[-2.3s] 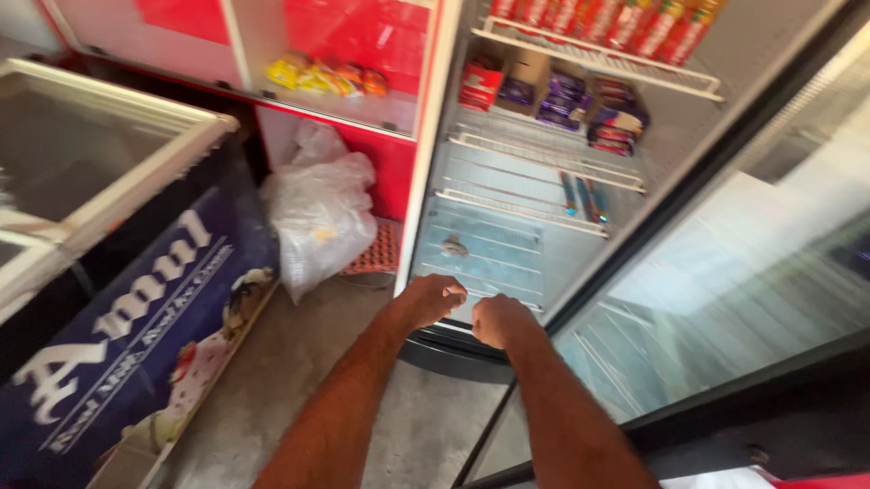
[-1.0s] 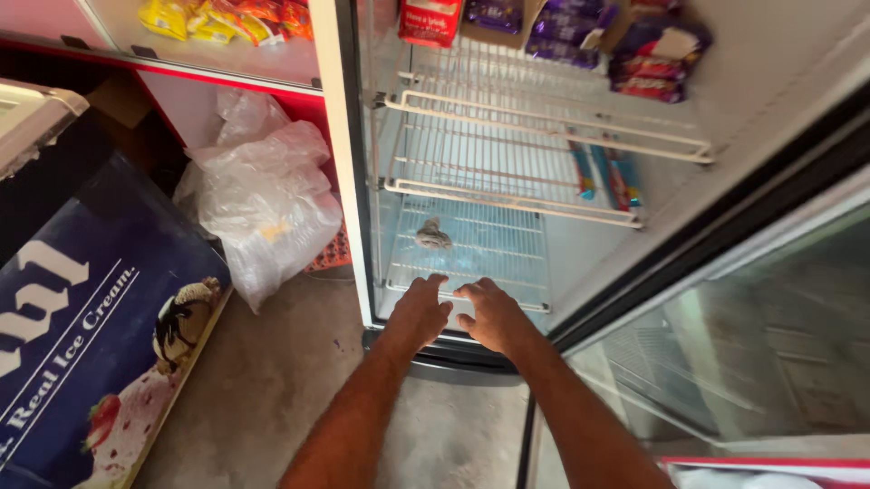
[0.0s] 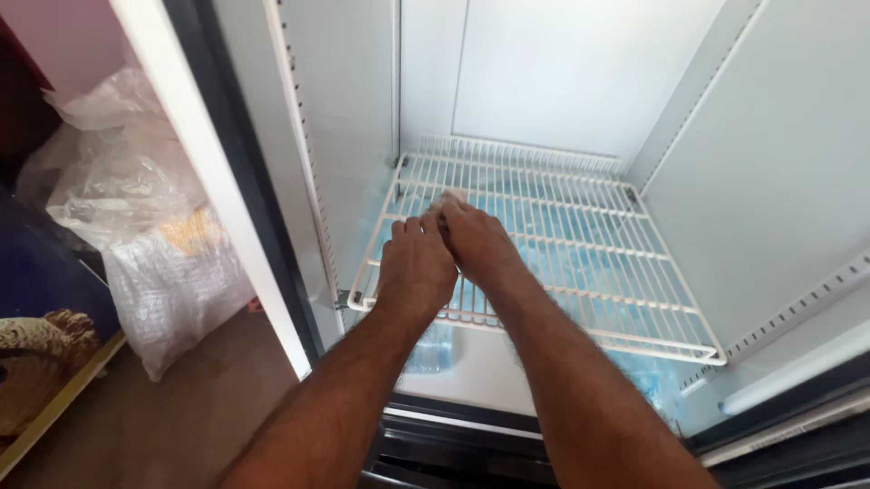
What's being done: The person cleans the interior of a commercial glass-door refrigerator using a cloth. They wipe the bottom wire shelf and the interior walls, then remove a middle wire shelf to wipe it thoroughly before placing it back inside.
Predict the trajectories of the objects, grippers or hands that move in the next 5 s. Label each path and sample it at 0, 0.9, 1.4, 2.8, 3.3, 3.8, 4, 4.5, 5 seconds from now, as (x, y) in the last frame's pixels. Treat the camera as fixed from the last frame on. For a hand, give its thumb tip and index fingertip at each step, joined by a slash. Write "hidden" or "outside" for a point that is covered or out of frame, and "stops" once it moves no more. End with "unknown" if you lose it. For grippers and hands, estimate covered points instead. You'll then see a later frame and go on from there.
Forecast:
grey-beige cleaning cloth: (440, 208) (465, 242) (469, 224) (469, 196) (477, 227) (473, 177) (469, 205) (460, 172) (450, 196)
left hand: (436, 261)/(427, 229) (459, 251)/(445, 222) (476, 234)/(451, 206) (449, 218)/(445, 188) (445, 206)/(449, 188) (442, 190)/(440, 173) (433, 197)/(436, 177) (429, 192)/(430, 178) (448, 160)/(412, 157)
right hand: (439, 227)/(438, 217) (467, 245)/(465, 249) (477, 223)/(475, 213) (466, 202)/(474, 194) (474, 231)/(476, 219) (472, 182)/(476, 175) (469, 210)/(476, 203) (462, 179)/(463, 170) (441, 200)/(447, 202)

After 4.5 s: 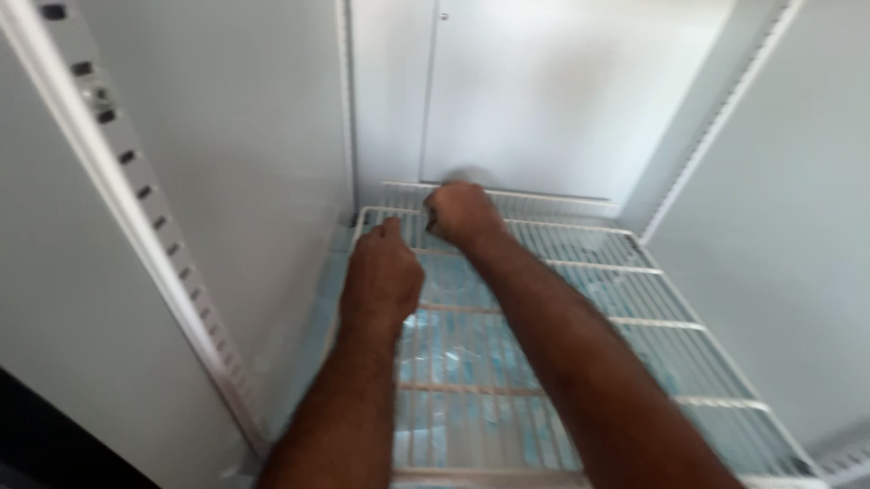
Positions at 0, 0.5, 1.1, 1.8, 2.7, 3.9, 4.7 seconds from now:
grey-beige cleaning cloth: (432, 217) (421, 255) (403, 291) (374, 348) (392, 345) (392, 339) (506, 334)
left hand: (393, 252)/(393, 231) (414, 211)/(366, 206) (424, 207)/(359, 177) (413, 191)/(397, 212) (434, 205)/(406, 220) (428, 219)/(418, 233) (451, 289)/(428, 252)
right hand: (435, 226)/(435, 214) (410, 261)/(417, 262) (364, 194)/(370, 194) (375, 359)/(354, 354) (395, 341)/(373, 336) (383, 337)/(382, 335) (514, 336)/(507, 335)

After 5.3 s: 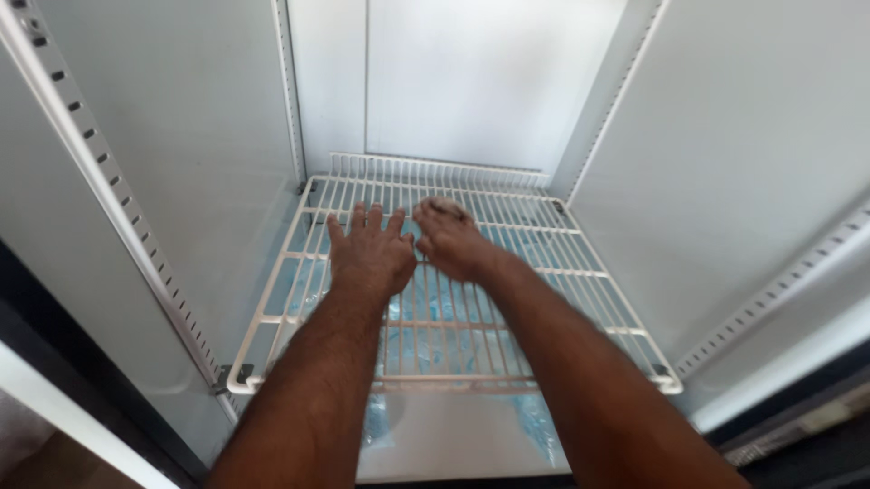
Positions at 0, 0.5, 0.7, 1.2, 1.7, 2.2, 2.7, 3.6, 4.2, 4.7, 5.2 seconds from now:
grey-beige cleaning cloth: (449, 212) (439, 200) (453, 225) (435, 230) (453, 197) (486, 298) (487, 193) (457, 239) (426, 287) (337, 318) (306, 339)
left hand: (409, 236)/(401, 210) (401, 231)/(395, 206) (401, 241)/(398, 211) (424, 241)/(422, 209) (422, 231)/(423, 204) (449, 237)/(442, 217) (448, 237)/(439, 216) (459, 234)/(437, 225) (381, 267)/(370, 242) (368, 218)/(368, 276) (373, 201)/(355, 252)
right hand: (415, 240)/(416, 209) (416, 232)/(412, 206) (448, 264)/(441, 260) (436, 247)/(442, 232) (446, 249)/(432, 220) (438, 331)/(450, 317) (477, 209)/(476, 208) (513, 327)/(518, 334) (419, 289)/(418, 285) (332, 298)/(326, 304) (296, 335)/(293, 332)

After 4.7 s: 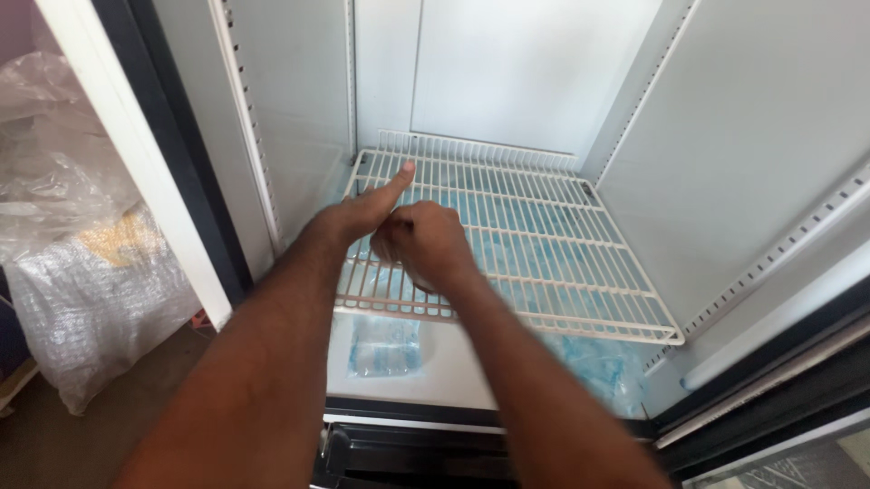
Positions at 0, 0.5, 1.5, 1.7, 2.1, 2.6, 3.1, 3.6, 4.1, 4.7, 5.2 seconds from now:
grey-beige cleaning cloth: (386, 243) (360, 257) (643, 297) (614, 265) (572, 183) (599, 224) (639, 284) (493, 276) (473, 272) (391, 319) (456, 342)
left hand: (413, 167)/(406, 225) (420, 150)/(397, 201) (546, 233)/(520, 203) (562, 229)/(533, 201) (556, 220)/(531, 194) (544, 218)/(529, 194) (537, 218)/(522, 194) (510, 205)/(505, 205) (461, 218)/(455, 200) (459, 210)/(442, 206) (452, 245)/(447, 212)
right hand: (383, 226)/(377, 232) (353, 252)/(349, 252) (586, 261)/(602, 250) (568, 240)/(567, 235) (570, 193)/(571, 180) (576, 229)/(577, 234) (582, 296)/(594, 289) (501, 251)/(521, 221) (472, 282)/(472, 238) (357, 300)/(360, 297) (419, 314)/(425, 306)

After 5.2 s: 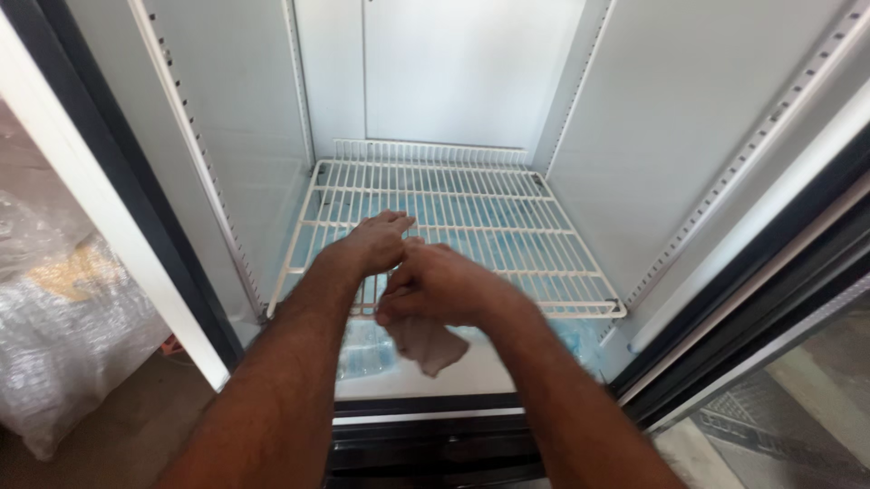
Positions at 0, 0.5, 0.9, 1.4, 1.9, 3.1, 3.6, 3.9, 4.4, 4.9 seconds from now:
grey-beige cleaning cloth: (424, 340) (394, 319) (396, 322) (399, 319) (412, 310) (405, 339) (475, 334) (506, 318) (542, 300) (461, 264)
left hand: (415, 247)/(409, 216) (423, 242)/(409, 218) (426, 242)/(408, 216) (427, 254)/(410, 217) (426, 250)/(413, 216) (391, 259)/(379, 282) (390, 259)/(375, 283) (395, 256)/(375, 288) (384, 254)/(370, 275) (380, 273)/(367, 276)
right hand: (386, 317)/(392, 308) (379, 286)/(386, 285) (383, 284)/(392, 284) (389, 280)/(396, 279) (401, 281)/(415, 278) (414, 303)/(416, 299) (507, 309)/(494, 298) (511, 307)/(510, 299) (564, 291)/(565, 291) (395, 270)/(400, 264)

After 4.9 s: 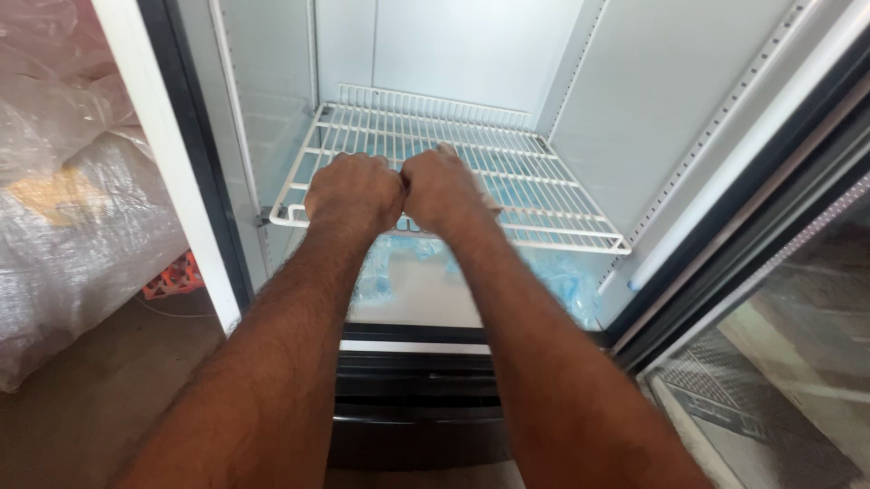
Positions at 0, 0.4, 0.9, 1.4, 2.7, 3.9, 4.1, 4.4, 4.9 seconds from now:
grey-beige cleaning cloth: (473, 187) (497, 186) (467, 182) (447, 200) (443, 161) (411, 149) (425, 195) (372, 154) (309, 148)
left hand: (395, 182)/(380, 192) (403, 172)/(379, 196) (404, 175)/(380, 194) (427, 203)/(398, 184) (406, 185)/(394, 155) (409, 163)/(384, 151) (413, 141)/(375, 133) (348, 81)/(298, 74) (404, 94)/(329, 59)
right hand: (407, 190)/(412, 185) (522, 227)/(537, 203) (493, 175)/(492, 189) (469, 221)/(458, 210) (457, 174)/(455, 173) (412, 173)/(410, 156) (418, 198)/(429, 200) (361, 182)/(373, 195) (411, 111)/(342, 87)

